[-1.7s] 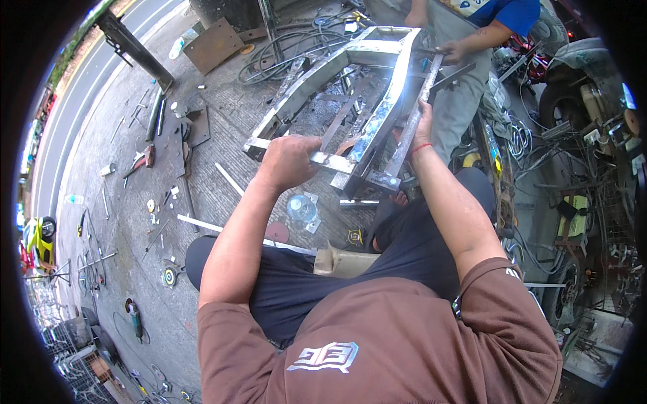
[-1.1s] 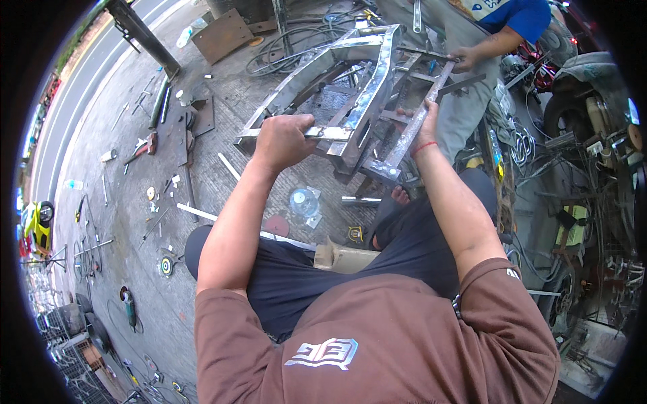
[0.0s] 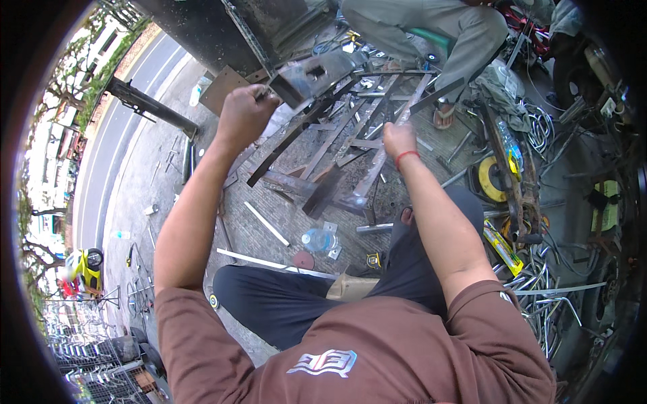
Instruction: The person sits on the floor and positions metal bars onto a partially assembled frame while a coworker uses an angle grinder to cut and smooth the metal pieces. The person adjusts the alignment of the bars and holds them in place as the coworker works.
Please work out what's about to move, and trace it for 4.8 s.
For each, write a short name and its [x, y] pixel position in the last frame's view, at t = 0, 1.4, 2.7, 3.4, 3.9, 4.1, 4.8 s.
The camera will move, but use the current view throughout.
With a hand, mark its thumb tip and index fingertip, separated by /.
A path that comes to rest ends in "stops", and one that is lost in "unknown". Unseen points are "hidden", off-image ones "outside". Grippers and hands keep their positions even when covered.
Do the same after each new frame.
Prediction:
shiny steel swingarm frame: [311, 79] [275, 53] [332, 129] stops
dark rusty welded bar jig: [349, 139] [350, 140] [343, 153] [361, 147] [312, 158] [265, 172] [161, 220]
left hand: [274, 97]/[264, 102] outside [261, 138]/[256, 134] [311, 138]/[301, 140] [258, 142]/[251, 145] [202, 164]/[198, 167] [132, 235]/[122, 227]
right hand: [386, 129]/[394, 129] [370, 138]/[373, 137] [389, 117]/[387, 129] [391, 129]/[391, 137] [360, 141]/[364, 150] [310, 154]/[315, 163] [291, 230]/[298, 216]

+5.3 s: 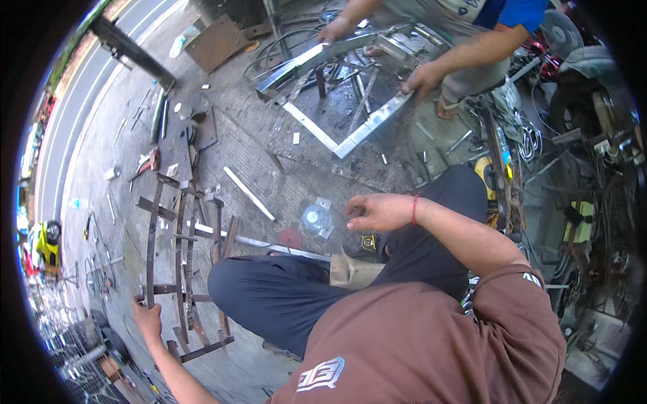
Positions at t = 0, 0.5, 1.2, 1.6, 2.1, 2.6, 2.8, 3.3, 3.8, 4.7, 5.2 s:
dark rusty welded bar jig: [187, 265] [206, 286] [180, 287] [152, 220] [195, 178] [221, 196] [224, 201] [229, 204] [228, 198] [217, 204] [217, 204]
left hand: [152, 310]/[137, 299] [188, 328]/[177, 325] [145, 295]/[136, 287] [113, 224]/[107, 211] [157, 227]/[154, 219] [203, 260]/[196, 256] [217, 259]/[210, 256] [213, 253]/[203, 246] [204, 214]/[196, 203] [268, 187]/[257, 158] [290, 199]/[280, 170]
right hand: [351, 225]/[353, 213] [375, 221]/[377, 211] [368, 230]/[372, 219] [372, 224]/[376, 213] [370, 232]/[375, 220] [363, 237]/[369, 226] [366, 236]/[372, 224] [360, 233]/[364, 223] [347, 232]/[348, 219] [475, 209]/[476, 199] [450, 327]/[453, 325]

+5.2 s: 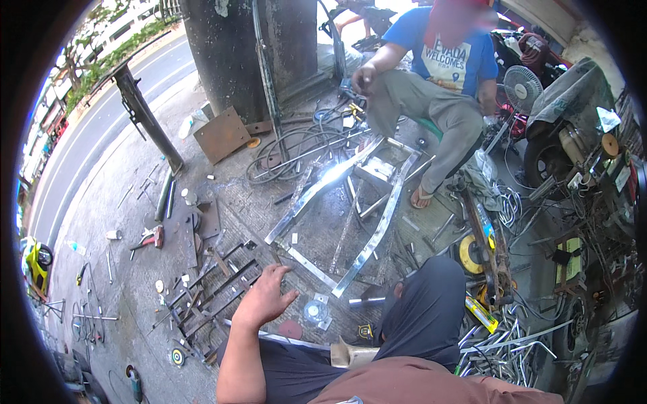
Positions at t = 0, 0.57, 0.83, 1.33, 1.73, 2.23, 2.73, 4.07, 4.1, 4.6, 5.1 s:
left hand: [295, 295]/[286, 269] [289, 302]/[282, 276] [291, 304]/[285, 276] [272, 332]/[267, 298] [265, 354]/[264, 320] [265, 345]/[262, 315] [265, 311]/[262, 294] [308, 283]/[302, 266] [308, 283]/[302, 266] [308, 288]/[303, 270] [300, 298]/[295, 279]
right hand: [455, 394]/[458, 392] [456, 398]/[461, 395] [463, 397]/[466, 400] [468, 398]/[476, 395] [473, 403]/[486, 397] [479, 403]/[484, 401] [463, 392]/[465, 390] [336, 310]/[340, 301] [335, 311]/[340, 302] [336, 319]/[340, 310] [384, 233]/[382, 227]

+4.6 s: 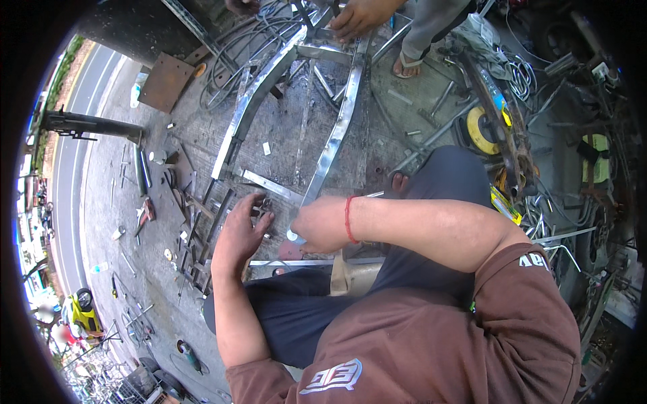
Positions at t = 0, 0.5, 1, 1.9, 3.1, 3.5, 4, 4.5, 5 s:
left hand: [270, 216]/[261, 195] [265, 231]/[255, 209] [274, 231]/[262, 210] [276, 272]/[261, 236] [264, 271]/[250, 236] [272, 246]/[258, 219] [288, 235]/[277, 215] stops
right hand: [308, 249]/[314, 234] [331, 126]/[330, 116] [414, 29]/[402, 27] [326, 140]/[327, 130] [298, 149]/[299, 138] [297, 145]/[299, 135] [297, 149]/[301, 131] [296, 156]/[298, 136] [296, 160]/[297, 140]

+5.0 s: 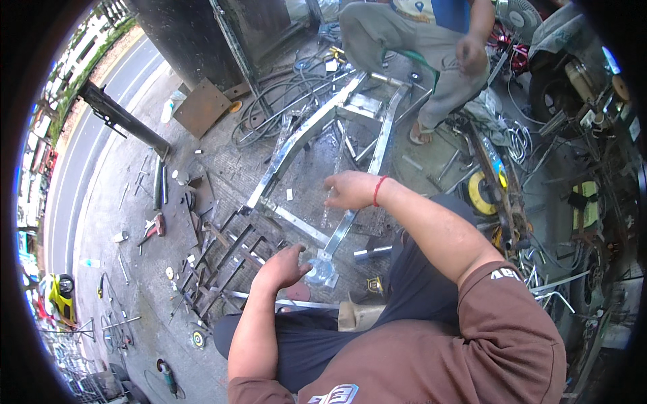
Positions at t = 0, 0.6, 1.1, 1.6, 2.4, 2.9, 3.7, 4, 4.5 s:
shiny steel swingarm frame: [332, 154] [332, 154] [332, 154] [332, 154] [318, 155] [313, 152] stops
left hand: [309, 266]/[300, 249] [310, 269]/[301, 251] [308, 271]/[300, 254] [311, 271]/[302, 254] [306, 260]/[297, 244] [280, 243]/[268, 226] [291, 257]/[279, 246] [302, 279]/[292, 266] [296, 280]/[287, 267]
right hand: [328, 204]/[330, 188] [326, 208]/[329, 196] [318, 213]/[319, 199] [320, 213]/[321, 199] [354, 168]/[376, 174] [360, 170]/[366, 178] [353, 173]/[349, 187] [347, 180]/[348, 191] [345, 181]/[345, 192]

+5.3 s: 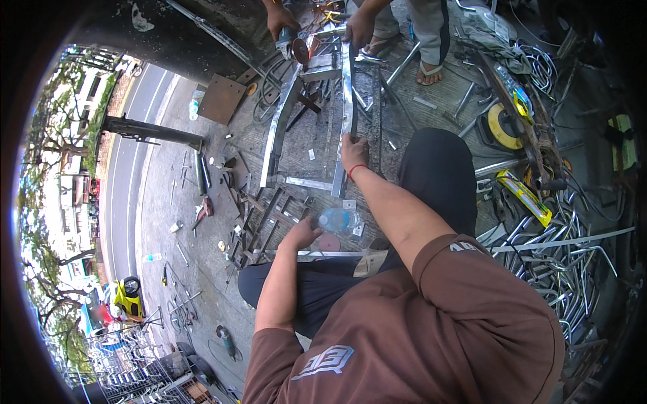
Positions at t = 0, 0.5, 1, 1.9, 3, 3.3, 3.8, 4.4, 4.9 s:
left hand: [321, 231]/[314, 221] [320, 230]/[313, 220] [320, 230]/[313, 221] [320, 231]/[314, 220] [321, 230]/[315, 220] [321, 229]/[315, 220] [322, 228]/[316, 219] [325, 232]/[318, 223] [333, 256]/[326, 259]

